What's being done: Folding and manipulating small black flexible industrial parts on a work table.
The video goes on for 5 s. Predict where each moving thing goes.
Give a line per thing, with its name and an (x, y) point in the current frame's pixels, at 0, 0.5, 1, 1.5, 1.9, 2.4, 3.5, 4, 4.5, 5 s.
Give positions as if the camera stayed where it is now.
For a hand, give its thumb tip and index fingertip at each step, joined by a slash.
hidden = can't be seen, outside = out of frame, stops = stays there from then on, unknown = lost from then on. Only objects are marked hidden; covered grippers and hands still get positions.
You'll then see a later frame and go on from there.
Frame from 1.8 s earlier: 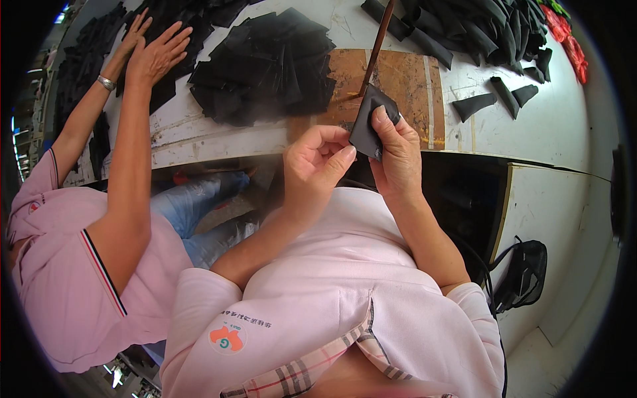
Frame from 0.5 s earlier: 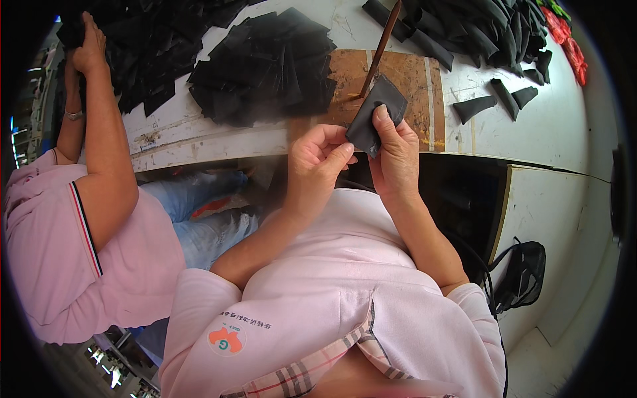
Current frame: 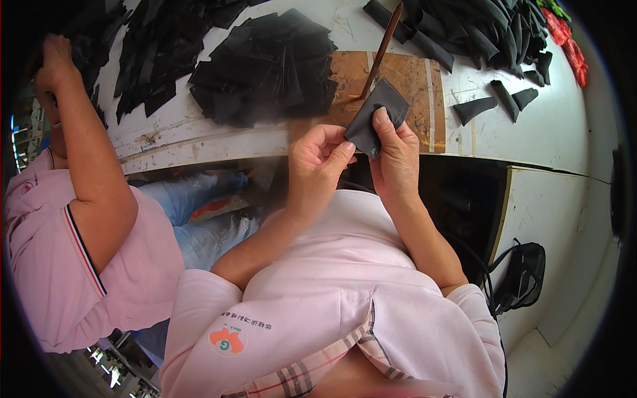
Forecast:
black fabric sleeve: (376, 116) (375, 112) (379, 109) (394, 109) (371, 102) (377, 101) (416, 52) (360, 32) (359, 41) (380, 63)
left hand: (352, 143)/(353, 134) (344, 132)/(346, 128) (354, 133)/(354, 128) (373, 143)/(373, 117) (352, 115)/(353, 97) (377, 117)/(382, 89) (380, 32)/(391, 14) (337, 23)/(358, 12) (332, 39)/(350, 21) (372, 62)/(362, 51)
right hand: (384, 109)/(374, 115) (383, 114)/(377, 125) (366, 141)/(370, 127) (380, 139)/(381, 139) (377, 112)/(378, 126) (391, 101)/(398, 105) (402, 10)/(401, 38) (386, 19)/(386, 48) (373, 31)/(377, 59) (375, 53)/(373, 74)

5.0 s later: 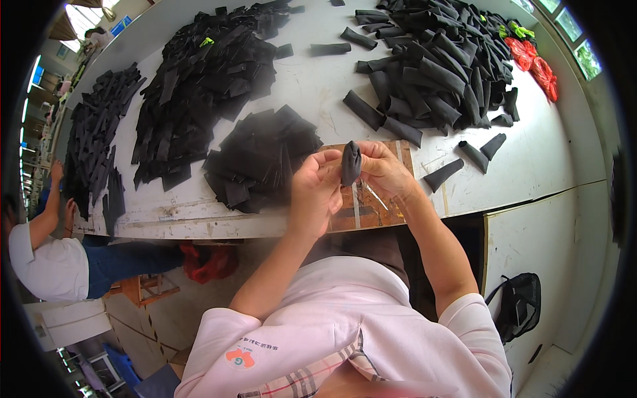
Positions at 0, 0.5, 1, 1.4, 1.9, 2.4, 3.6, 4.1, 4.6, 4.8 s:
black fabric sleeve: (350, 163) (328, 149) (354, 150) (355, 150) (327, 150) hidden hidden hidden hidden hidden
black fabric sleeve: hidden hidden hidden hidden hidden hidden (319, 189) (349, 202) (347, 212) (340, 206)
left hand: (343, 166)/(337, 153) (318, 155)/(320, 149) (369, 159)/(365, 157) (363, 162)/(356, 157) (291, 140)/(302, 134) (311, 129)/(303, 124) (312, 224)/(313, 206) (318, 214)/(315, 204) (329, 211)/(335, 213) (333, 212)/(330, 211)
right hand: (346, 156)/(347, 171) (342, 169)/(356, 154) (347, 172)/(350, 172) (346, 177)/(346, 178) (344, 172)/(349, 167) (451, 42)/(413, 54) (330, 197)/(320, 202) (346, 206)/(355, 205) (357, 222)/(354, 207) (336, 239)/(345, 209)

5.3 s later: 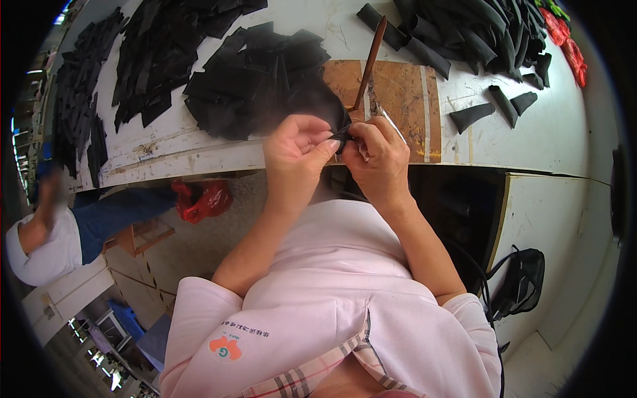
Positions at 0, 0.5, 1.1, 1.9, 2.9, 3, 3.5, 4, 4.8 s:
black fabric sleeve: (333, 121) (342, 109) (352, 127) (359, 59) (346, 51) (343, 56) (367, 59) (386, 71) (360, 64)
left hand: (325, 139)/(320, 125) (328, 136)/(325, 118) (345, 136)/(344, 110) (328, 45)/(363, 26) (344, 50)/(346, 33) (331, 59)/(333, 43) (398, 66)/(392, 62) (398, 77)/(390, 70) (319, 33)/(342, 34)
right hand: (351, 143)/(352, 133) (353, 138)/(353, 147) (369, 124)/(370, 130) (377, 45)/(373, 68) (354, 108)/(382, 68) (353, 108)/(381, 80) (365, 86)/(365, 84) (367, 94)/(369, 102) (358, 96)/(374, 99)

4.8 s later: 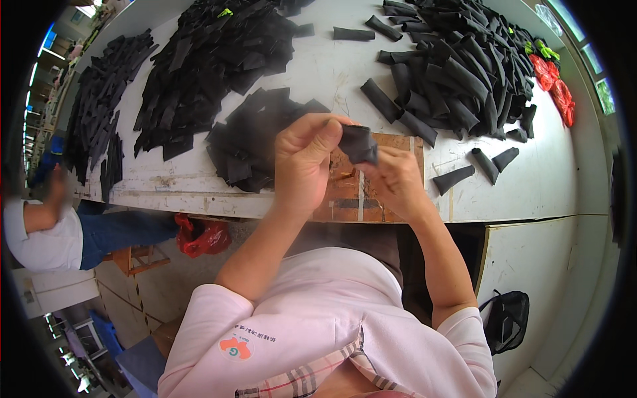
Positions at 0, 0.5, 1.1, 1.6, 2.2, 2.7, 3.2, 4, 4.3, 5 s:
black fabric sleeve: hidden hidden (285, 90) (340, 184) (354, 192) (352, 193) (355, 189) (340, 189) (329, 178) (339, 181)
left hand: (328, 122)/(344, 121) (320, 110)/(304, 100) (271, 89)/(265, 88) (302, 189)/(306, 186) (335, 208)/(342, 204) (339, 208)/(344, 209) (337, 208)/(343, 208) (341, 207)/(340, 199) (336, 199)/(333, 188) (324, 194)/(324, 179)
right hand: (354, 166)/(367, 168) (447, 111)/(421, 121) (369, 184)/(358, 200) (339, 199)/(336, 180) (357, 201)/(362, 195) (362, 210)/(361, 192) (365, 201)/(363, 190) (347, 211)/(353, 195) (352, 199)/(349, 189) (348, 192)/(346, 202)

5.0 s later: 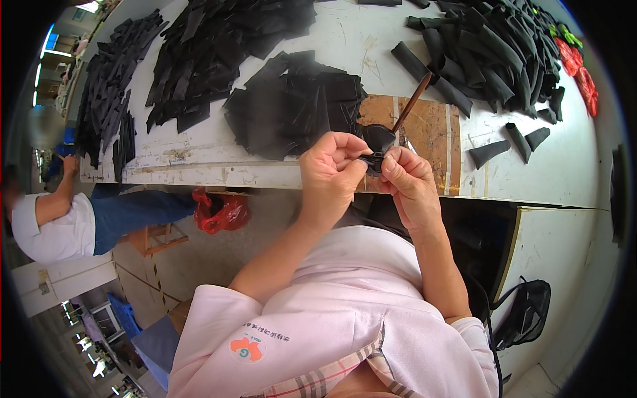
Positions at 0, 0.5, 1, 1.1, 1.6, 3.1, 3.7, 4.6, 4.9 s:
black fabric sleeve: (376, 147) (381, 171) (402, 129) (405, 125) (395, 176) (404, 93) (414, 107) (390, 103) (402, 64)
left hand: (360, 161)/(360, 145) (381, 189)/(389, 154) (400, 133)/(398, 114) (398, 126)/(395, 106) (386, 64)/(437, 50) (420, 101)/(417, 89) (423, 108)/(427, 93) (363, 80)/(374, 72) (356, 79)/(360, 76)
right hand: (387, 160)/(383, 171) (396, 165)/(393, 173) (411, 132)/(422, 131) (413, 127)/(423, 127) (475, 53)/(451, 84) (404, 128)/(409, 125) (399, 128)/(399, 131) (394, 132)/(411, 132) (420, 89)/(422, 114)

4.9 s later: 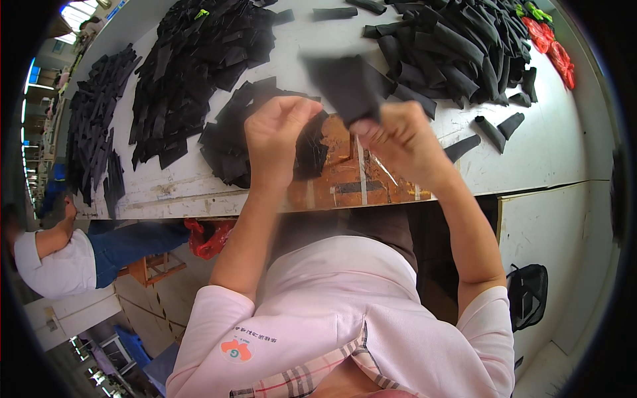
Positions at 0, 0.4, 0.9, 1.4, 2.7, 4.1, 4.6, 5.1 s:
black fabric sleeve: hidden hidden (295, 107) (316, 132) (330, 200) (328, 217) (340, 163) (344, 109)
left hand: (306, 108)/(311, 104) (306, 118)/(300, 116) (292, 103)/(290, 106) (272, 158)/(279, 149) (318, 197)/(321, 195) (317, 230)/(329, 191) (322, 149)/(328, 132) (320, 98)/(320, 99)
right hand: (364, 111)/(372, 133) (406, 119)/(383, 140) (372, 159)/(361, 182) (328, 187)/(325, 169) (341, 196)/(340, 186) (347, 190)/(343, 198) (357, 140)/(362, 153) (362, 90)/(364, 118)

